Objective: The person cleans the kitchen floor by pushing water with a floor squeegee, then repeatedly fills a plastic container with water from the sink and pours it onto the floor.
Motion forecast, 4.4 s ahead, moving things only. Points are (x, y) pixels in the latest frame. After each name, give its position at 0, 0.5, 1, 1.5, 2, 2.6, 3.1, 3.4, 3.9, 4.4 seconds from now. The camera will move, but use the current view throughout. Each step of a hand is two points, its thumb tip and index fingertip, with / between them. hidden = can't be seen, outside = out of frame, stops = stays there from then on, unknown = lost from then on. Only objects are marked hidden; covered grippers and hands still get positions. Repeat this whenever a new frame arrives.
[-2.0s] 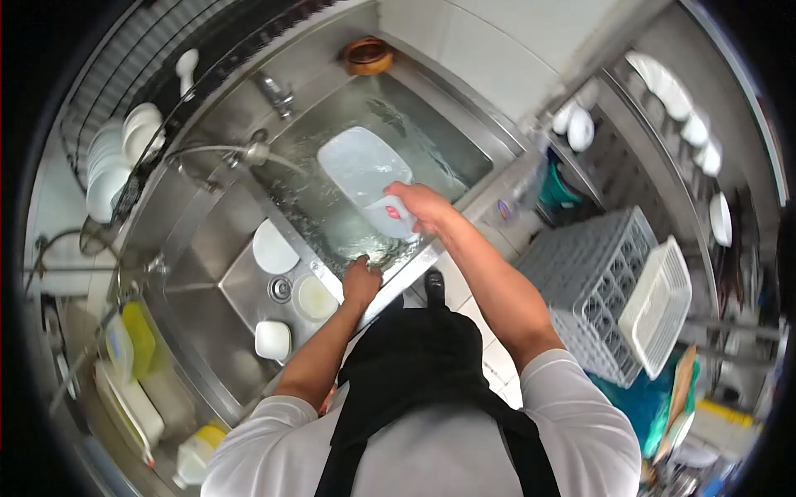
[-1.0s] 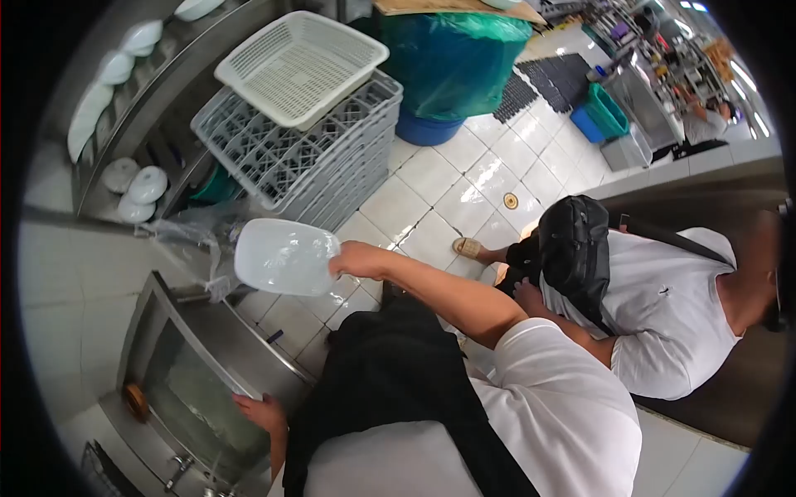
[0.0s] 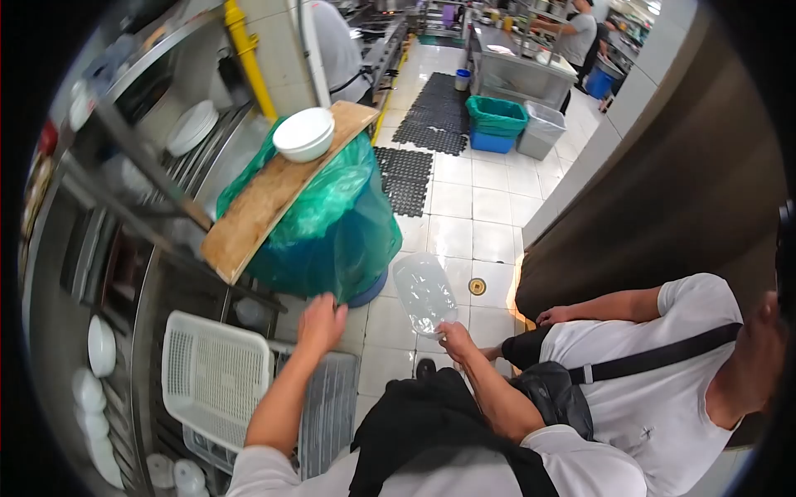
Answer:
translucent plastic jug scoop: (425, 293) (453, 229) (478, 179) (464, 135) (451, 109) (445, 118) (428, 115) (427, 96) (449, 102) (440, 98)
left hand: (344, 306)/(333, 304) (380, 262)/(374, 259) (439, 127)/(436, 126) (408, 107)/(404, 108) (401, 93)/(398, 94) (398, 101)/(395, 103) (417, 91)/(414, 93) (415, 86)/(412, 89) (399, 79)/(396, 82) (406, 71)/(403, 73)
right hand: (434, 333)/(435, 333) (459, 253)/(458, 257) (486, 197)/(484, 198) (475, 146)/(474, 148) (463, 116)/(460, 117) (454, 119)/(455, 122) (434, 113)/(436, 118) (437, 93)/(438, 98) (453, 100)/(457, 104) (443, 96)/(446, 100)

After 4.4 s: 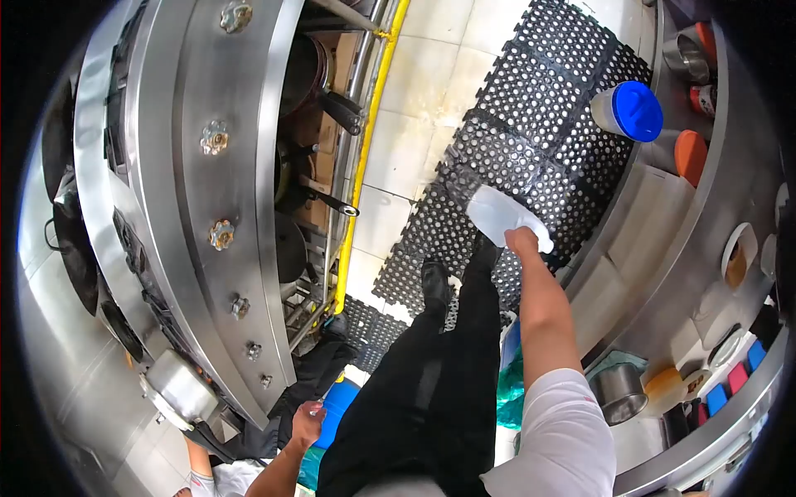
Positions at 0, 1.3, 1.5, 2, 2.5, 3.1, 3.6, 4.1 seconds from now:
translucent plastic jug scoop: (505, 217) (531, 126) (506, 80) (586, 3) (586, 7) outside outside outside
left hand: (324, 409)/(319, 404) (313, 288)/(312, 287) (321, 256)/(320, 250) (346, 160)/(341, 163) (408, 80)/(396, 94) (418, 42)/(403, 57) (420, 36)/(406, 55) (426, 10)/(407, 35)
right hand: (510, 230)/(517, 234) (533, 131)/(542, 144) (529, 92)/(538, 103) (612, 12)/(619, 26) (580, 5)/(589, 13) outside/(602, 10) outside outside

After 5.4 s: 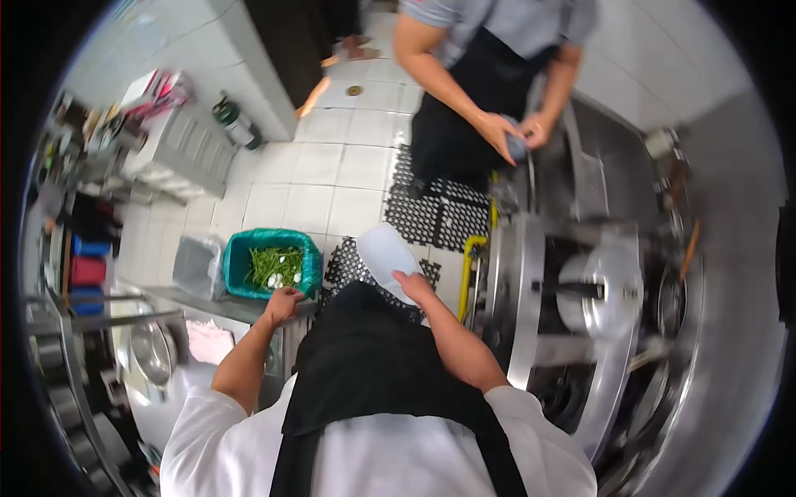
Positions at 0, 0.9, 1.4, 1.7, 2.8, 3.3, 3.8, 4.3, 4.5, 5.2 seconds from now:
translucent plastic jug scoop: (391, 261) (367, 80) (384, 41) (408, 17) (446, 4) outside outside outside outside outside
left hand: (301, 292)/(301, 294) (273, 44)/(273, 46) outside outside outside outside outside outside outside outside
right hand: (394, 270)/(408, 277) (367, 76)/(371, 88) (388, 37)/(390, 48) (410, 15)/(411, 27) (446, 6)/(446, 8) outside outside outside outside outside

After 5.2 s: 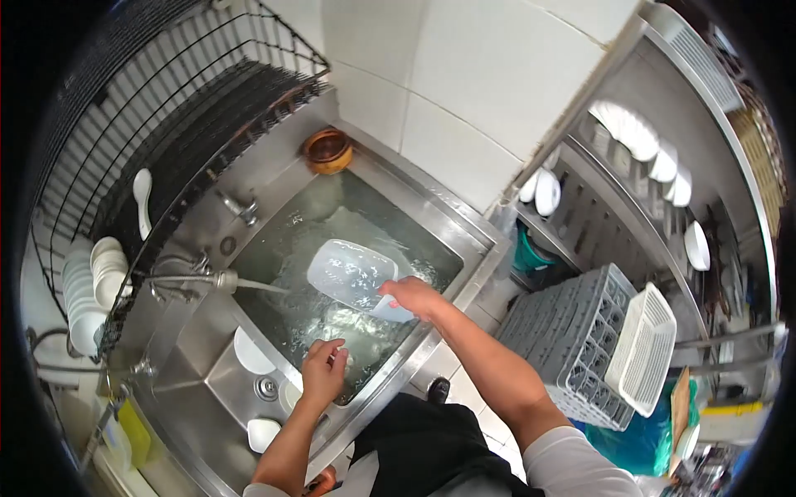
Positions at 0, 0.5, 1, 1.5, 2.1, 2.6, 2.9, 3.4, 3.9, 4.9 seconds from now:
translucent plastic jug scoop: (358, 278) (469, 315) (567, 425) (585, 470) outside outside outside outside outside outside
left hand: (343, 351)/(342, 343) (396, 351)/(395, 344) (521, 397)/(520, 393) (592, 428)/(592, 425) outside (642, 489)/(643, 487) outside (664, 490)/(665, 488) (680, 484)/(680, 483) (676, 493)/(675, 491)
right hand: (381, 288)/(387, 298) (494, 351)/(481, 358) (562, 451)/(554, 451) (569, 487)/(567, 485) outside outside outside outside outside outside

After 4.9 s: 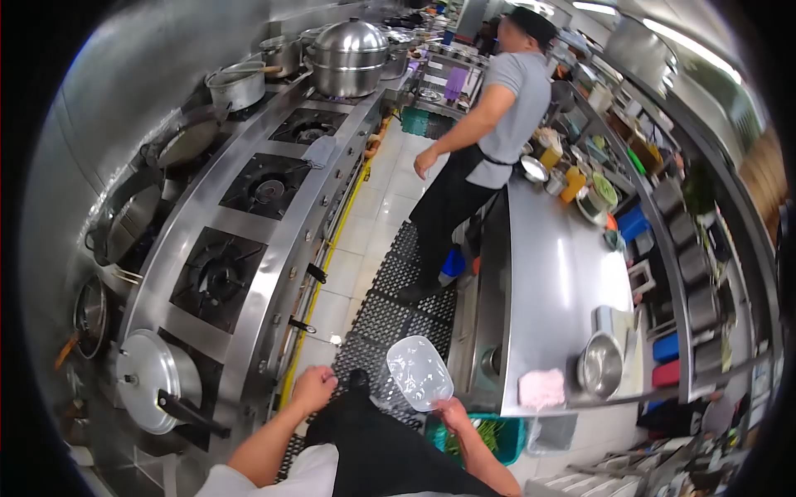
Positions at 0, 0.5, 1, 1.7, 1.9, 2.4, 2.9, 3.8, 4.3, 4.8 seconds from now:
translucent plastic jug scoop: (419, 373) (411, 281) (387, 218) (393, 166) (398, 159) (424, 144) (437, 129) (435, 133) (417, 133) (407, 142)
left hand: (334, 377)/(330, 372) (349, 236)/(343, 231) (335, 207)/(331, 204) (347, 145)/(345, 143) (349, 151)/(346, 145) (347, 152)/(342, 147) (356, 148)/(348, 149) (409, 81)/(410, 79) stops
right hand: (435, 401)/(432, 401) (431, 301)/(426, 302) (400, 235)/(396, 235) (398, 179)/(397, 179) (401, 171)/(399, 171) (429, 155)/(428, 154) (444, 138)/(444, 138) (444, 134)/(443, 137) (420, 132)/(421, 134) (413, 141)/(412, 144)

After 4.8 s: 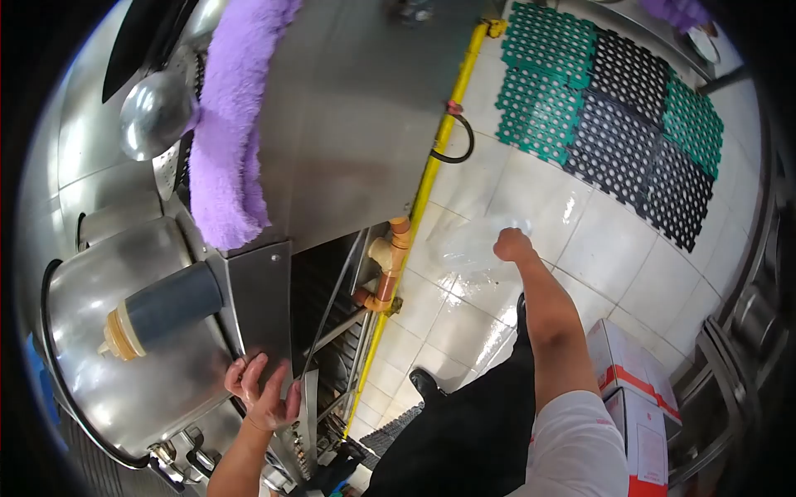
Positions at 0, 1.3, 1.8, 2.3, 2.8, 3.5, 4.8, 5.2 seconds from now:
translucent plastic jug scoop: (481, 245) (524, 206) (478, 215) (591, 216) (535, 267) (462, 348) (535, 377) (538, 359)
left hand: (290, 382)/(285, 366) (295, 373)/(288, 357) (296, 375)/(289, 358) (295, 373)/(291, 355) (295, 373)/(287, 357) (293, 413)/(286, 405) (298, 417)/(291, 410) (304, 417)/(295, 409)
right hand: (500, 244)/(503, 240) (518, 208)/(525, 206) (503, 217)/(508, 212) (598, 231)/(608, 229) (536, 274)/(541, 272) (484, 368)/(497, 362) (534, 402)/(556, 396) (521, 373)/(541, 365)

